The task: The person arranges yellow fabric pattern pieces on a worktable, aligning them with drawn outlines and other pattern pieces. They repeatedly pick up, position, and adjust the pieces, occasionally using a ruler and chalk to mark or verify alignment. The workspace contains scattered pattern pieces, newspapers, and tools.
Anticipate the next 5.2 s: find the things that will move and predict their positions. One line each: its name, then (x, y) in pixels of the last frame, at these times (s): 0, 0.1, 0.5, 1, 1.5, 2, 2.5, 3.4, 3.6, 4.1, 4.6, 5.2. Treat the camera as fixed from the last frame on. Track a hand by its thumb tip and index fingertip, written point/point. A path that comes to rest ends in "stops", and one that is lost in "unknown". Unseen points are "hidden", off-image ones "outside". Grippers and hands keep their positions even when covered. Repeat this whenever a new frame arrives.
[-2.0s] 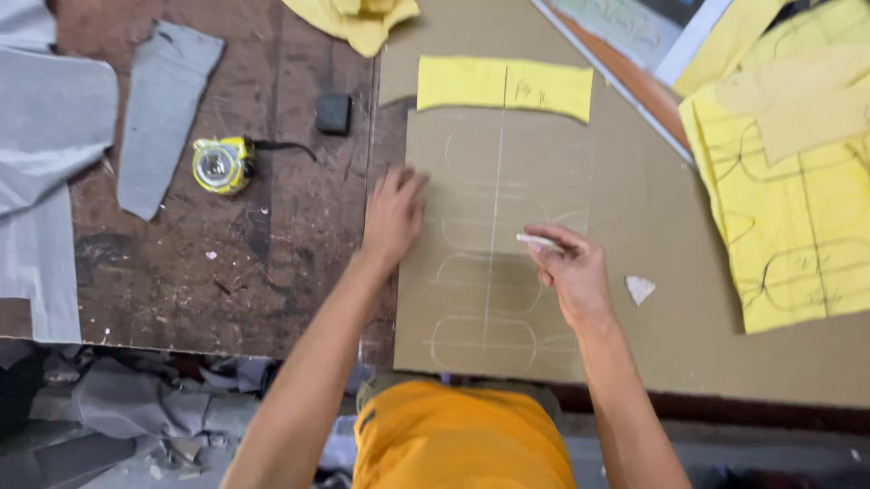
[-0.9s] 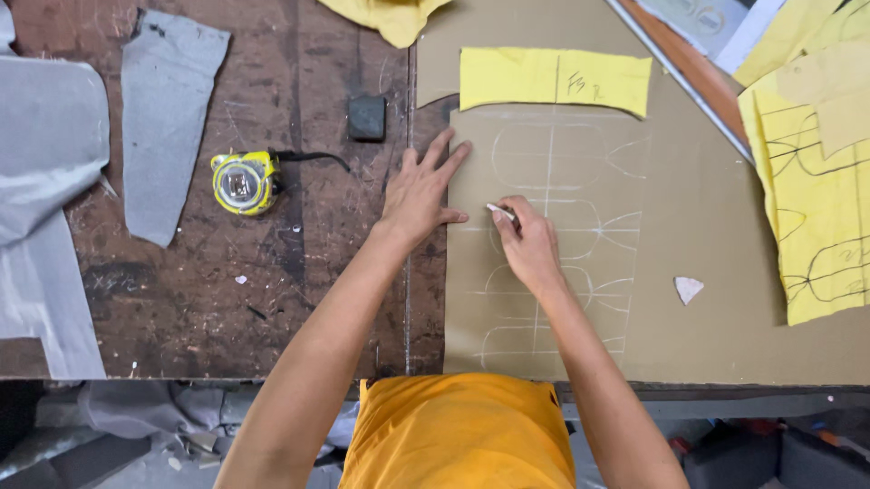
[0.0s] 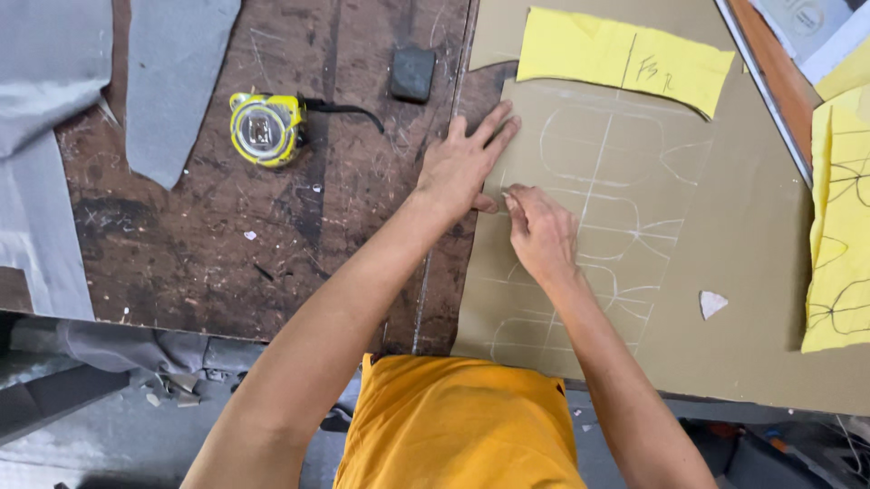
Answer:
small white marking chalk: (508, 197) (510, 174) (508, 182) (530, 175) (530, 177) (525, 174) (523, 174) (515, 203) (521, 188) (514, 144) (509, 142) (581, 205)
left hand: (480, 210)/(515, 114) (482, 211)/(513, 116) (481, 213)/(516, 116) (481, 215)/(529, 129) (484, 217)/(528, 126) (488, 219)/(527, 128) (487, 221)/(524, 128) (484, 220)/(522, 131) (482, 219)/(517, 127) (487, 211)/(511, 113) stops
right hand: (509, 193)/(508, 185) (513, 179)/(514, 171) (512, 183)/(510, 175) (531, 177)/(532, 168) (535, 183)/(533, 172) (528, 179)/(529, 168) (526, 177)/(529, 170) (521, 205)/(520, 196) (527, 193)/(527, 177) (517, 150)/(518, 140) (513, 150)/(510, 141) (595, 200)/(588, 203)

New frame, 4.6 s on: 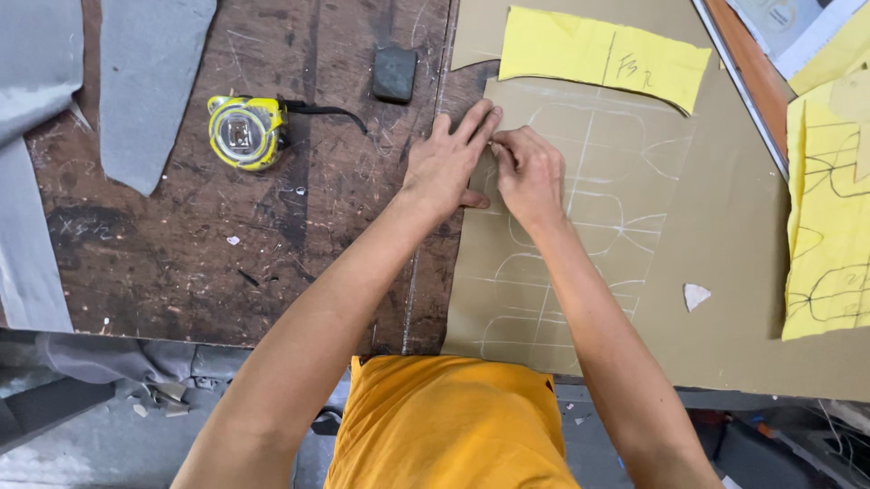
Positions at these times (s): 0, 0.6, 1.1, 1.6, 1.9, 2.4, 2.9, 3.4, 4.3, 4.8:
small white marking chalk: (495, 143) (568, 202) (590, 334) hidden hidden hidden hidden hidden hidden hidden
white triangular tailor's chalk: (695, 295) (695, 295) (695, 295) (695, 295) (695, 295) (695, 295) (695, 295) (695, 287) (446, 348) (445, 345)
yellow pattern strip marked FS: (605, 56) (605, 56) (605, 56) (605, 56) (618, 53) (643, 34) outside hidden hidden hidden
left hand: (474, 210)/(493, 112) (481, 202)/(490, 111) (477, 142)/(494, 114) (490, 142)/(508, 107) (542, 102)/(574, 14) (583, 45)/outside (525, 108)/(558, 68) (375, 236)/(383, 210) (429, 331)/(431, 309) (424, 346)/(431, 323)
right hand: (499, 151)/(496, 142) (582, 196)/(575, 200) (597, 307)/(589, 292) (640, 285)/(634, 270) (625, 279)/(614, 262) (601, 301)/(596, 290) (649, 287)/(683, 273) (670, 278)/(693, 274) (447, 332)/(454, 319) (447, 329)/(458, 316)

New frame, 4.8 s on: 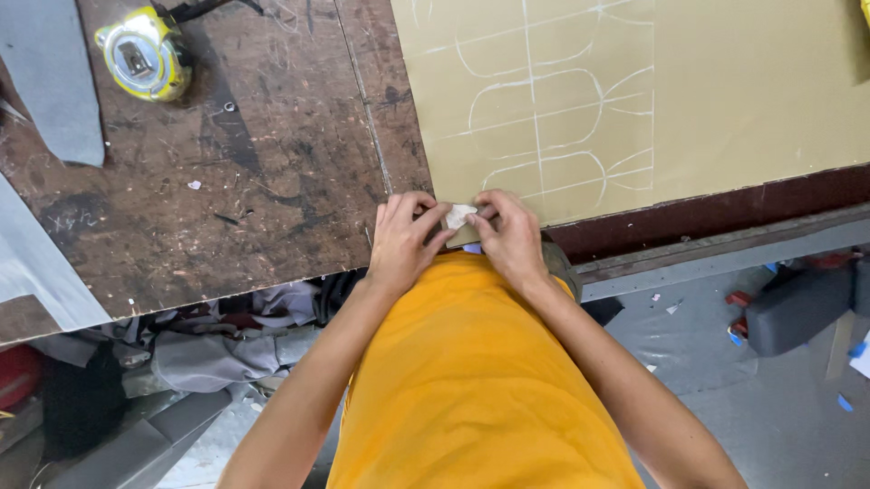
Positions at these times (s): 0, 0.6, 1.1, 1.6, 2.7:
right hand: (472, 218)/(480, 201) (501, 209)/(503, 194) (499, 207)/(500, 192) (471, 224)/(470, 208) (476, 222)/(478, 207)

